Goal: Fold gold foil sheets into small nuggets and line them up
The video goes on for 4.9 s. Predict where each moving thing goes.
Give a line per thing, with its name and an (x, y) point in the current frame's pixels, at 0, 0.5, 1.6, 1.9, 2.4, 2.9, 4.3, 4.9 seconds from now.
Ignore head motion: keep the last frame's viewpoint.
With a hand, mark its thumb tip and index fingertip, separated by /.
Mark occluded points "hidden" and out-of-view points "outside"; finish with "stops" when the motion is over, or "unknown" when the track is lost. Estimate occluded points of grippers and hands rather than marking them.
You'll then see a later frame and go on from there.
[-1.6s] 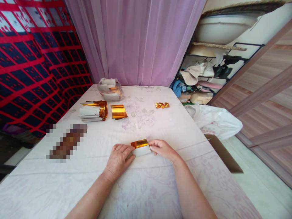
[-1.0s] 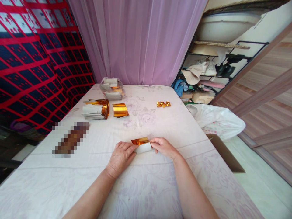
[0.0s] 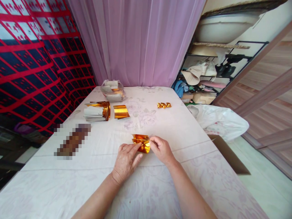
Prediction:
left hand: (142, 154)/(142, 144) (135, 144)/(139, 142) (138, 157)/(139, 149) (138, 159)/(139, 150) (139, 161)/(139, 151) (138, 163)/(138, 151) (132, 148)/(136, 143) (138, 157)/(142, 149)
right hand: (151, 141)/(149, 144) (142, 146)/(138, 147) (146, 142)/(146, 144) (147, 143)/(145, 140) (150, 144)/(147, 144) (150, 153)/(143, 149) (145, 144)/(147, 148) (145, 144)/(147, 146)

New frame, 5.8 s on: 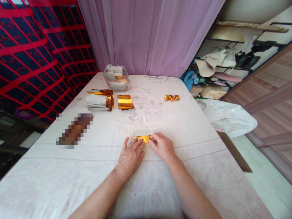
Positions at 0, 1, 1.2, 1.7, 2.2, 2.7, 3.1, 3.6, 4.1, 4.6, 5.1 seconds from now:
left hand: (143, 151)/(146, 143) (143, 151)/(145, 143) (143, 151)/(145, 143) (143, 150)/(146, 142) (139, 151)/(142, 144) (134, 151)/(137, 145) (134, 151)/(137, 145) (132, 149)/(135, 145) (132, 149)/(135, 145) (134, 148)/(136, 147) (135, 148)/(136, 146)
right hand: (151, 139)/(150, 139) (151, 142)/(150, 139) (154, 141)/(150, 139) (150, 138)/(146, 139) (147, 141)/(144, 141) (147, 141)/(144, 141) (144, 142)/(143, 141) (144, 141)/(144, 141) (144, 142)/(144, 140) (150, 142)/(144, 140) (157, 140)/(152, 140)

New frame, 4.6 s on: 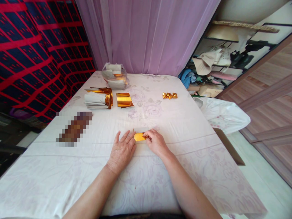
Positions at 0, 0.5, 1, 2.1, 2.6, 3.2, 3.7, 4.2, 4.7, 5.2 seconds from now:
right hand: (149, 139)/(143, 137) (156, 137)/(151, 136) (147, 140)/(143, 139) (139, 141)/(136, 140) (141, 139)/(139, 141) (141, 137)/(141, 140) stops

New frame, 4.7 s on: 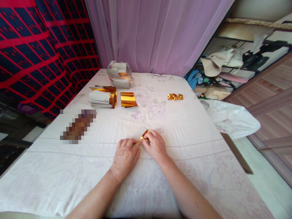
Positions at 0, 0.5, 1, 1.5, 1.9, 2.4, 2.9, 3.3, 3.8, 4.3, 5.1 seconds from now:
left hand: (138, 150)/(141, 142) (138, 150)/(141, 142) (138, 150)/(141, 142) (138, 149)/(140, 142) (137, 149)/(140, 142) (138, 148)/(144, 141) (137, 149)/(140, 142) (135, 149)/(138, 143) (134, 151)/(135, 144) (142, 148)/(141, 141) (141, 141)/(138, 140)
right hand: (144, 138)/(144, 140) (144, 138)/(144, 140) (143, 139)/(144, 140) (147, 139)/(145, 140) (148, 144)/(142, 141) (148, 146)/(143, 142) (149, 147)/(143, 141) (149, 147)/(143, 142) (148, 147)/(143, 143) (152, 143)/(144, 137) (148, 147)/(143, 143)

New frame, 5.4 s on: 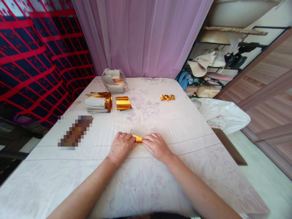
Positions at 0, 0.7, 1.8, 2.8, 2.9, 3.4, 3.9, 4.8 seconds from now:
left hand: (137, 142)/(135, 141) (135, 142)/(136, 141) (137, 142)/(136, 141) (137, 142)/(136, 141) (137, 142)/(136, 141) (137, 142)/(136, 141) (136, 141)/(136, 141) (137, 149)/(140, 145)

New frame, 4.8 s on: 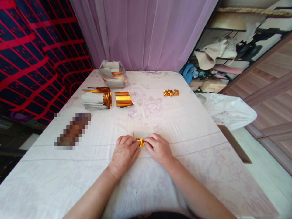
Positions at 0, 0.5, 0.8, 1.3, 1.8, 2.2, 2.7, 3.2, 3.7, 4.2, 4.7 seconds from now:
left hand: (139, 148)/(142, 144) (141, 157)/(145, 148) (143, 157)/(145, 146) (143, 157)/(145, 146) (142, 156)/(144, 146) (142, 156)/(145, 147) (143, 157)/(145, 146) (143, 157)/(145, 146) (143, 157)/(145, 146) (143, 155)/(145, 145) (138, 148)/(142, 143)
right hand: (146, 142)/(143, 142) (144, 141)/(144, 141) (144, 138)/(145, 139) (146, 140)/(148, 142) (147, 139)/(144, 140) (146, 140)/(143, 139) (146, 140)/(142, 139) (148, 139)/(148, 139) (147, 139)/(148, 138) (154, 134)/(149, 134) (146, 143)/(142, 141)

